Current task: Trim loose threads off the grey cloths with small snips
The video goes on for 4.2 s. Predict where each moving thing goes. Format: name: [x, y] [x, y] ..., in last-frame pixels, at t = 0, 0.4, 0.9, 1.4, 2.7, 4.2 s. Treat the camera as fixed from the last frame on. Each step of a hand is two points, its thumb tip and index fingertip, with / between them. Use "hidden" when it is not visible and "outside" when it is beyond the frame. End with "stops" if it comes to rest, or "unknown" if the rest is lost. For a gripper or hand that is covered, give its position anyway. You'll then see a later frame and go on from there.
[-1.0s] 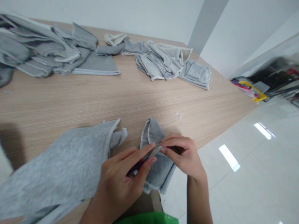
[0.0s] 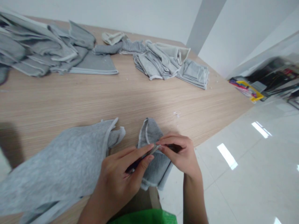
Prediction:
purple-handled thread snips: [143, 158] [141, 159] [143, 156] [144, 156] [137, 153] [136, 153]
left hand: [151, 159]/[155, 147] [149, 160]/[154, 149] [150, 159]/[155, 146] [151, 156]/[156, 145] [145, 154]/[142, 142] [142, 154]/[141, 143]
right hand: [159, 147]/[155, 146] [159, 148]/[156, 148] [159, 146]/[156, 147] [159, 147]/[156, 147] [190, 142]/[182, 139] [190, 123]/[187, 123]

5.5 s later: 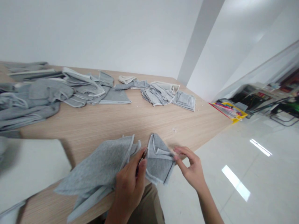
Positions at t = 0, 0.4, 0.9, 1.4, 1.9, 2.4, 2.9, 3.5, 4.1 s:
purple-handled thread snips: [143, 159] [140, 175] [143, 173] [147, 170] [143, 172] stops
small folded grey cloth: [159, 159] [159, 160] [159, 159] [161, 152] [152, 145] [153, 147] [153, 147] [155, 149] [155, 148]
left hand: [143, 164]/[145, 151] [145, 180]/[144, 165] [144, 178]/[145, 165] [145, 173]/[146, 171] [144, 172]/[143, 166] [144, 172]/[143, 169] stops
right hand: [176, 157]/[174, 150] [167, 163]/[166, 152] [168, 156]/[166, 152] [170, 141]/[169, 140] [165, 138]/[164, 134] [167, 161]/[167, 150] [167, 166]/[165, 157] [169, 166]/[167, 152] [165, 165]/[166, 158]

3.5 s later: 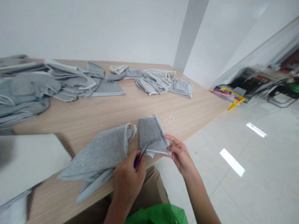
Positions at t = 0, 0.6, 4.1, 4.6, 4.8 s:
right hand: [167, 149]/[164, 138] [162, 148]/[163, 143] [170, 153]/[175, 143] stops

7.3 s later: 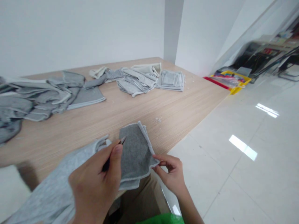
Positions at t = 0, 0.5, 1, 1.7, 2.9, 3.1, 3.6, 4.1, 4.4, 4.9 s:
purple-handled thread snips: [114, 153] [153, 120] [136, 135] [141, 175] [146, 173] [145, 173] [146, 172] [148, 170] [150, 169] [151, 170]
small folded grey cloth: [135, 153] [141, 159] [141, 160] [135, 148] [138, 146] [137, 146] [139, 145] stops
left hand: [120, 150]/[120, 142] [155, 122]/[153, 122] [145, 135]/[142, 123] [149, 176]/[151, 162] [151, 175]/[157, 162] [150, 175]/[155, 162] [152, 176]/[157, 162] [155, 172]/[158, 161] [156, 171]/[158, 162] [153, 173]/[157, 161]
right hand: [155, 168]/[152, 158] [155, 167]/[151, 158] [155, 167]/[153, 158] [156, 167]/[155, 160] [154, 174]/[159, 161] [153, 175]/[158, 161] [152, 176]/[159, 162] [154, 171]/[158, 161] stops

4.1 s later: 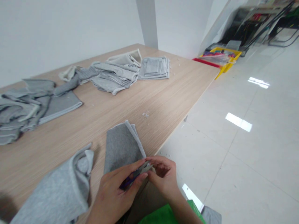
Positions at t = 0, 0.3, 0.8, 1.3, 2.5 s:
purple-handled thread snips: [136, 175] [138, 174] [141, 173] [145, 168] [141, 119]
small folded grey cloth: [123, 148] [124, 147] [124, 148] [125, 149] [131, 164]
left hand: [145, 175]/[146, 162] [145, 174]/[147, 163] [144, 176]/[146, 163] [143, 173]/[146, 161] [142, 119]/[139, 119]

